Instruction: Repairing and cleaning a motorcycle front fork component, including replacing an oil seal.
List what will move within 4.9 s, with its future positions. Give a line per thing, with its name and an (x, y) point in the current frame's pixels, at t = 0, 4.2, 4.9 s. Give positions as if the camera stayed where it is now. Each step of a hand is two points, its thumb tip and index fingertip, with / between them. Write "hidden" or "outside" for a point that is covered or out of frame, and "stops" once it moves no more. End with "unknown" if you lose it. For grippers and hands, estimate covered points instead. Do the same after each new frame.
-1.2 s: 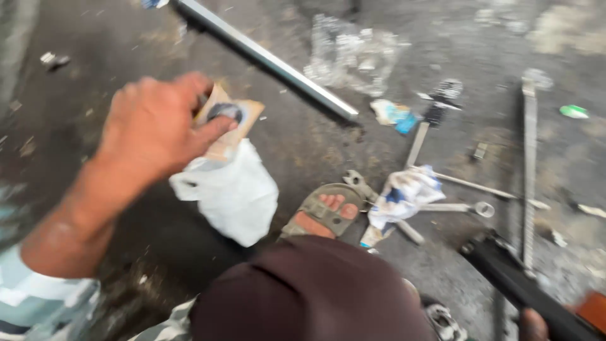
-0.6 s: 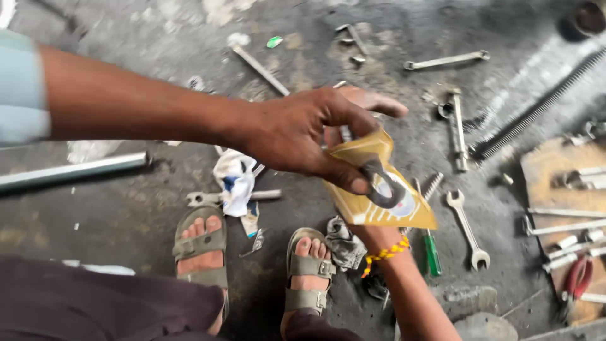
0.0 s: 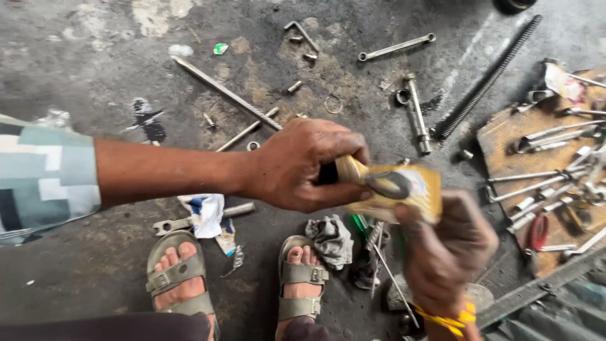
black fork outer tube: (327, 173) (352, 176) (340, 174)
left hand: (365, 200)/(355, 180) (385, 196)/(377, 179) (368, 193)/(363, 176)
right hand: (408, 204)/(416, 187) (535, 275)/(485, 295) unknown

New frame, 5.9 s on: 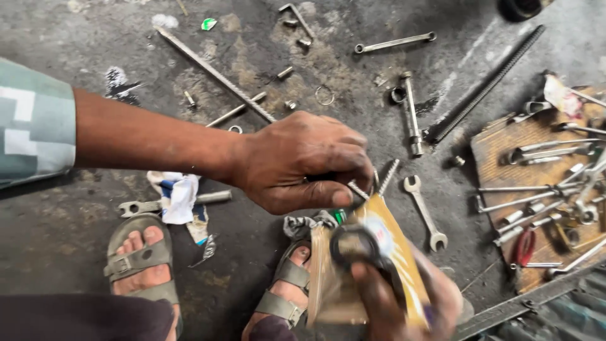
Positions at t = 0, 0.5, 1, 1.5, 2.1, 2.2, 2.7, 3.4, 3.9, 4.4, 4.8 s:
black fork outer tube: (329, 179) (321, 182) (314, 185) (315, 175) (309, 182) (308, 182) (303, 172) (293, 180) (294, 179) (289, 171) (291, 175)
yellow plastic seal packet: (365, 270) (343, 238) (254, 209) stops
new black oil seal: (355, 248) (384, 222) (396, 226) (370, 213) (352, 216) (344, 214) (349, 190) (303, 176) (302, 174) (307, 170) (310, 175)
left hand: (345, 209)/(354, 187) (336, 207)/(331, 193) (318, 219)/(354, 186) (322, 208)/(351, 160) (318, 224)/(342, 183) (315, 233)/(342, 187) (318, 213)/(336, 154) (310, 226)/(331, 147) (307, 217)/(328, 144) (300, 210)/(326, 154) (300, 211)/(316, 163)
right hand: (356, 259)/(369, 224) (396, 238)/(385, 223) (378, 235)/(394, 226) (349, 224)/(383, 191) (376, 203)/(347, 201) (371, 201)/(340, 203) (360, 186)/(355, 168) (310, 157)/(323, 155) (310, 152)/(325, 157) (304, 177)/(319, 154) (297, 191)/(310, 184)

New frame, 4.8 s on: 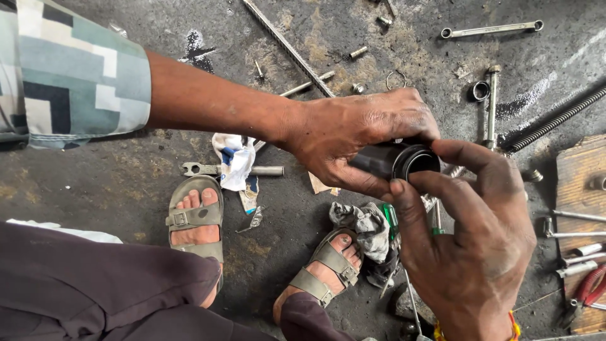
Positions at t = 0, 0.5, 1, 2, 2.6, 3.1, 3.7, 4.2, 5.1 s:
black fork outer tube: (390, 161) (385, 161) (393, 162) (392, 165) (397, 172) (391, 175) (387, 174) (391, 162) (382, 135)
new black oil seal: (418, 166) (413, 165) (407, 164) (403, 169) (403, 172) (396, 172) (392, 171) (396, 158) (387, 131)
left hand: (391, 203)/(424, 153) (385, 199)/(419, 152) (393, 185)/(410, 149) (390, 181)/(411, 157) (396, 183)/(414, 152) (386, 175)/(417, 157) (375, 174)/(408, 152) (397, 147)/(401, 127) (378, 118)/(401, 124)
right hand: (397, 181)/(415, 177) (394, 188)/(415, 171) (407, 182)/(431, 158) (417, 187)/(430, 150) (421, 177)/(434, 155) (415, 157)/(427, 152) (408, 171)/(422, 158) (422, 152)/(424, 143) (414, 134)/(419, 126)

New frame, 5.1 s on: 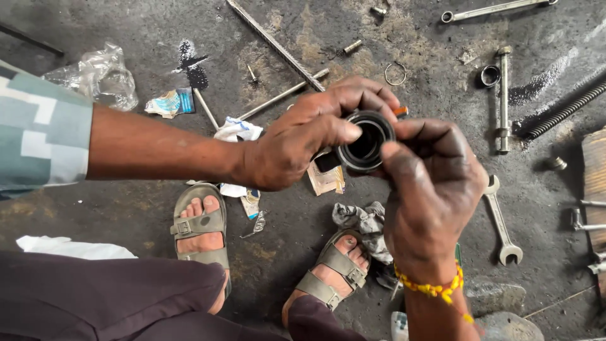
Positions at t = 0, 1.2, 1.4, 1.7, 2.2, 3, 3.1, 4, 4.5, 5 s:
black fork outer tube: (360, 145) (331, 129) (333, 124) (332, 114) (330, 101) (311, 103) (312, 101) (310, 115) (314, 105) (321, 104)
new black oil seal: (365, 140) (355, 115) (347, 120) (343, 111) (335, 98) (318, 99) (317, 97) hidden hidden hidden
old black oil seal: hidden hidden hidden hidden hidden (298, 178) (306, 178) (316, 112) (316, 105) (325, 93)
left hand: (351, 129)/(380, 132) (335, 119)/(361, 107) (337, 160)/(367, 106) (336, 159)/(359, 99) (326, 144)/(355, 92) (302, 146)/(336, 92) (301, 148)/(336, 96) (294, 164)/(339, 112) (293, 151)/(339, 92) (316, 146)/(367, 64)
right hand: (393, 142)/(398, 133) (329, 143)/(371, 96) (333, 146)/(379, 123) (247, 169)/(244, 160) (227, 150)/(230, 132) (299, 189)/(308, 148) (297, 205)/(317, 148) (296, 142)/(324, 92) (296, 132)/(331, 80) (376, 145)/(418, 118)

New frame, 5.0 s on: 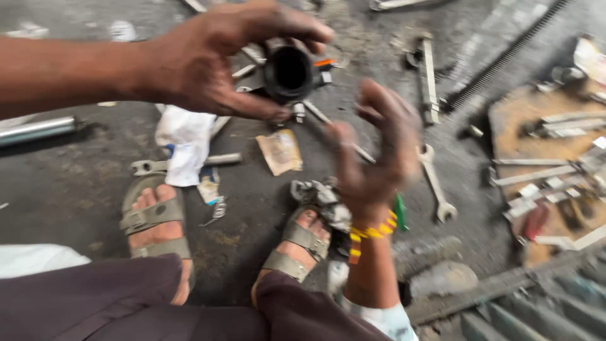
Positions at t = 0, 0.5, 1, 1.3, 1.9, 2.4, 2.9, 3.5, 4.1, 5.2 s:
black fork outer tube: (286, 81) (267, 81) (292, 84) (285, 80) (264, 82) (272, 68) (274, 71) (275, 79) (280, 82) (288, 79)
old black oil seal: (289, 70) (270, 70) (282, 71) (278, 72) (270, 79) (278, 62) (282, 65) (285, 74) (291, 75) (298, 71)
large open-end wrench: (435, 183) (435, 183) (435, 183) (451, 180) (444, 179) (466, 178) (477, 134) (305, 79) (323, 70) hidden
left hand: (283, 124)/(326, 40) (267, 121)/(312, 54) (270, 119)/(320, 52) (269, 125)/(316, 44) (271, 127)/(290, 28) (287, 104)/(300, 28) (294, 105)/(305, 46) (309, 109)/(302, 37) (306, 111)/(295, 37) (311, 110)/(304, 51)
right hand: (337, 120)/(371, 92) (348, 202)/(357, 196) (443, 205)/(459, 200) (446, 203)/(454, 194) (441, 203)/(458, 189) (457, 199)/(467, 204) (465, 180)/(472, 179) (347, 136)/(355, 97) (358, 138)/(362, 86) (357, 135)/(349, 113)

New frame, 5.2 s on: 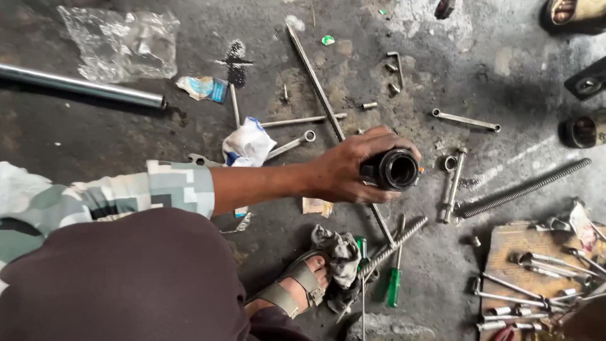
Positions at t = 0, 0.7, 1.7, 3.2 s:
black fork outer tube: (388, 170) (381, 175) (395, 181) (395, 178)
old black oil seal: (400, 170) (390, 175) (407, 182) (409, 178)
large open-end wrench: hidden (518, 170) (433, 137) hidden
left hand: (395, 201)/(413, 160) (397, 207)/(419, 167) (399, 213)/(422, 164) (403, 209)/(424, 167)
right hand: (423, 238)/(425, 219) (443, 217)/(477, 190) (414, 183)/(437, 164) (480, 273)/(483, 286)

